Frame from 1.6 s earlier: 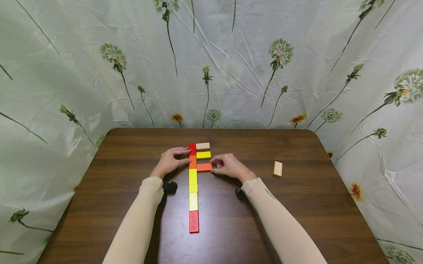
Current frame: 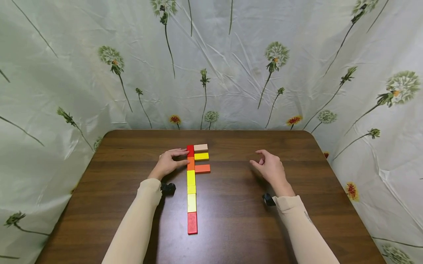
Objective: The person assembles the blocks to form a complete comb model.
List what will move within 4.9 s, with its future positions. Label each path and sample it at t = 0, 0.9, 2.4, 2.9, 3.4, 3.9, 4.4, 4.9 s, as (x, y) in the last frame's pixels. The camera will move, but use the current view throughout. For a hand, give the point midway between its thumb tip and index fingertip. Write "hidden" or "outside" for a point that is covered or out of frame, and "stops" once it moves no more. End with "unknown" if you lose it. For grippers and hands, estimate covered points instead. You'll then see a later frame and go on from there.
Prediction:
striped natural wood block: hidden (275, 169) (273, 168) (254, 168) (233, 175) (215, 179) (206, 181) (204, 181)
right hand: (252, 158) (273, 166) (275, 174) (257, 172) (235, 178) (218, 182) (208, 183) (206, 182)

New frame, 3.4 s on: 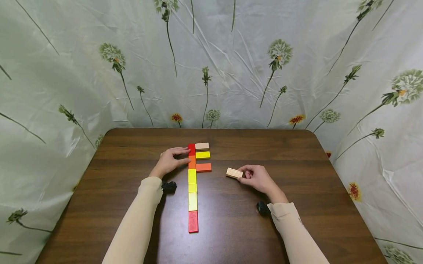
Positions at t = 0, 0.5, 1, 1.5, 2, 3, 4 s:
striped natural wood block: (235, 174) (217, 178) (207, 180) stops
right hand: (237, 178) (219, 181) (210, 182) stops

